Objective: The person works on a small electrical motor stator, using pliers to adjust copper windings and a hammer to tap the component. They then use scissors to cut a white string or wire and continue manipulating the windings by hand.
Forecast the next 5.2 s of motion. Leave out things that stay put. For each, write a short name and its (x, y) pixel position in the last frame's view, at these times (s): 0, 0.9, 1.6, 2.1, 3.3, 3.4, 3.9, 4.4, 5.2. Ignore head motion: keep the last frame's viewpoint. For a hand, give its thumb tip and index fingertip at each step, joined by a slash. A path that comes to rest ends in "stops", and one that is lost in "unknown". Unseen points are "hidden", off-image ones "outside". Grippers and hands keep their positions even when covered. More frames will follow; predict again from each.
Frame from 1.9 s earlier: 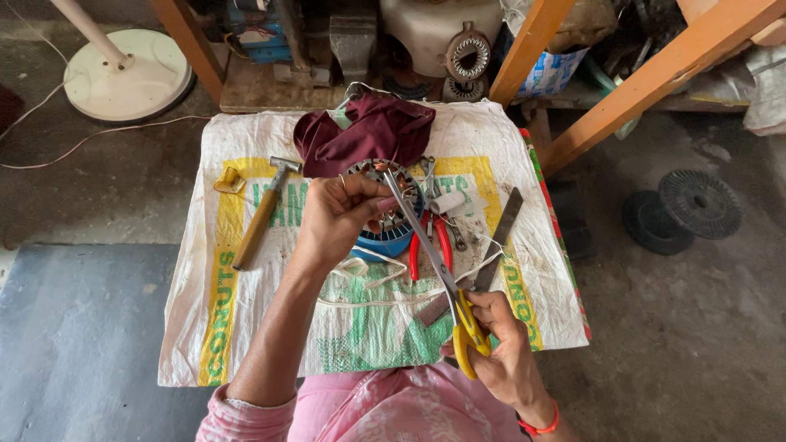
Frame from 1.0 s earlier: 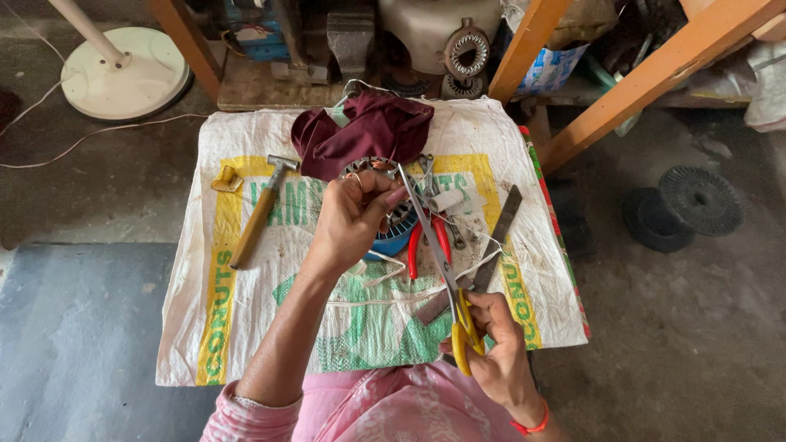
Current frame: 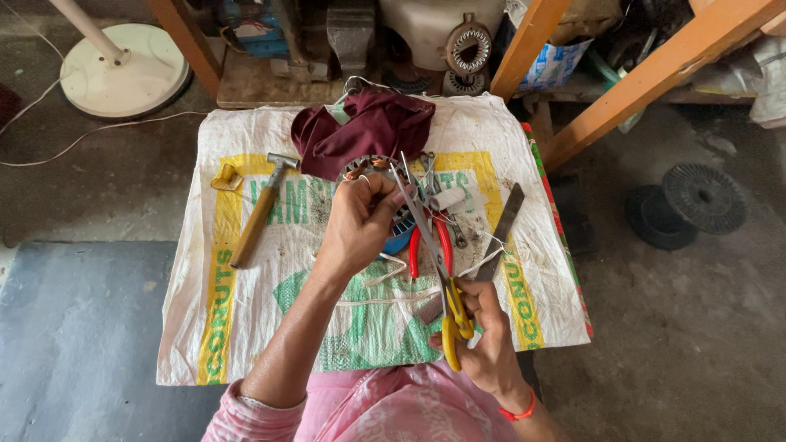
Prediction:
yellow-handled scissors: (437, 263) (432, 259) (435, 257) (438, 256) (442, 251) (444, 249) (490, 192) (461, 190) (461, 190)
short thin white wire: (383, 184) (383, 185) (383, 184) (391, 182) (396, 186) (400, 185) (392, 197) (394, 215) (403, 233)
left hand: (405, 191)/(403, 204) (403, 188)/(406, 196) (400, 187)/(408, 196) (410, 185)/(416, 195) (417, 188)/(419, 195) (418, 188)/(418, 198) (408, 195)/(409, 213) (398, 217)/(403, 228) (409, 233)/(409, 248)
right hand: (428, 337)/(451, 287) (435, 327)/(448, 286) (440, 326)/(451, 287) (437, 325)/(451, 290) (443, 320)/(457, 282) (446, 317)/(460, 280) (482, 226)/(502, 212) (454, 215)/(453, 195) (428, 227)/(431, 230)

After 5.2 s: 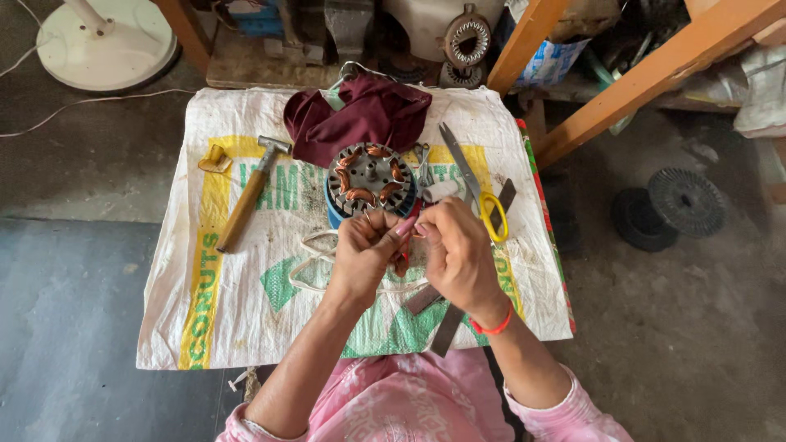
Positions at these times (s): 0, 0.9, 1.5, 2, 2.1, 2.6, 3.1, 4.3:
yellow-handled scissors: (474, 187) (474, 187) (474, 187) (474, 187) (474, 187) (474, 187) (474, 187) (454, 248)
short thin white wire: (403, 221) (400, 218) (405, 232) (400, 232) (401, 230) (408, 236) (401, 228) (391, 192)
left hand: (408, 222)/(408, 237) (398, 219)/(403, 230) (411, 241)/(413, 239) (407, 239)/(407, 242) (407, 240)/(407, 242) (414, 245)/(412, 248) (400, 234)/(400, 234) (392, 200)/(393, 201)
right hand: (429, 216)/(432, 219) (424, 212)/(422, 212) (434, 198)/(435, 204) (422, 213)/(423, 217) (431, 209)/(431, 213) (442, 205)/(438, 214) (497, 178)/(499, 177) (484, 328)/(469, 273)

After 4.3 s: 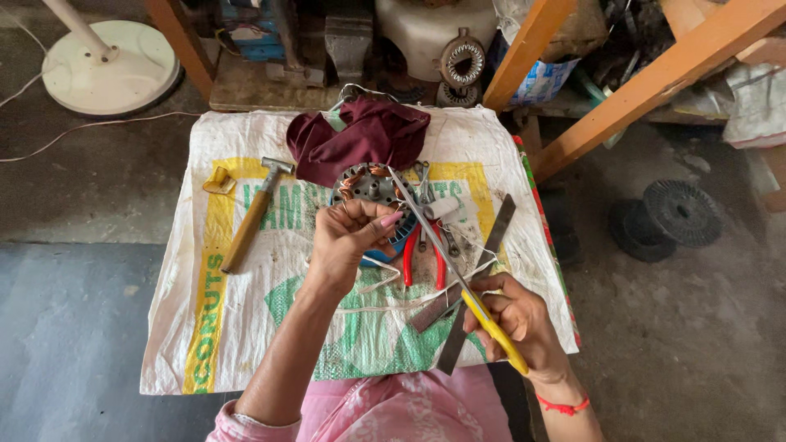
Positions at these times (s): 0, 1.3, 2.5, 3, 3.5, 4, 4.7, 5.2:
yellow-handled scissors: (454, 270) (440, 269) (438, 270) (438, 264) (441, 264) stops
right hand: (487, 347)/(471, 289) (475, 333)/(449, 289) (444, 339)/(449, 282) (436, 332)/(452, 276) (444, 330)/(457, 278) (435, 346)/(460, 281) (443, 333)/(465, 280) (445, 326)/(464, 279)

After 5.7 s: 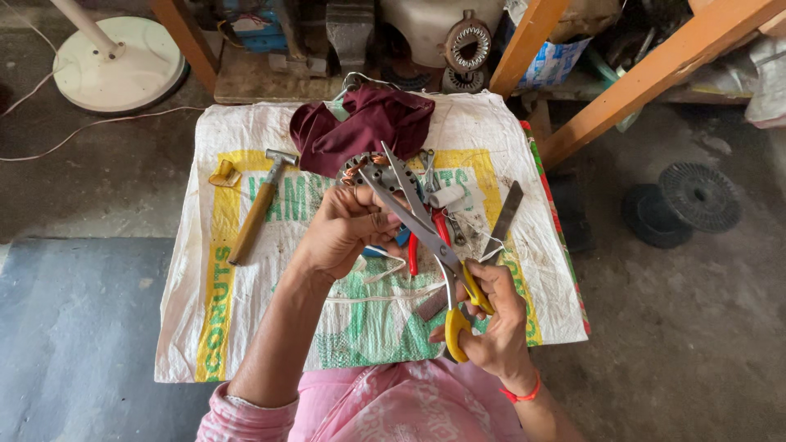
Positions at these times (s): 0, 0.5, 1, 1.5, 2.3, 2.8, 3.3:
yellow-handled scissors: (443, 253) (446, 250) (446, 249) (455, 244) (473, 193) (461, 185) (461, 185)
short thin white wire: (387, 214) (387, 214) (389, 216) (394, 191) (395, 222) (396, 229) (382, 238)
left hand: (397, 218)/(399, 212) (398, 217)/(399, 215) (397, 218)/(399, 215) (391, 204)/(391, 199) (391, 232)/(395, 226) (397, 236)/(401, 232) (387, 248)/(388, 249)
right hand: (437, 327)/(465, 270) (458, 317)/(471, 268) (454, 312)/(471, 270) (459, 306)/(472, 269) (472, 223)/(487, 210) (414, 216)/(412, 214) (405, 221)/(407, 226)

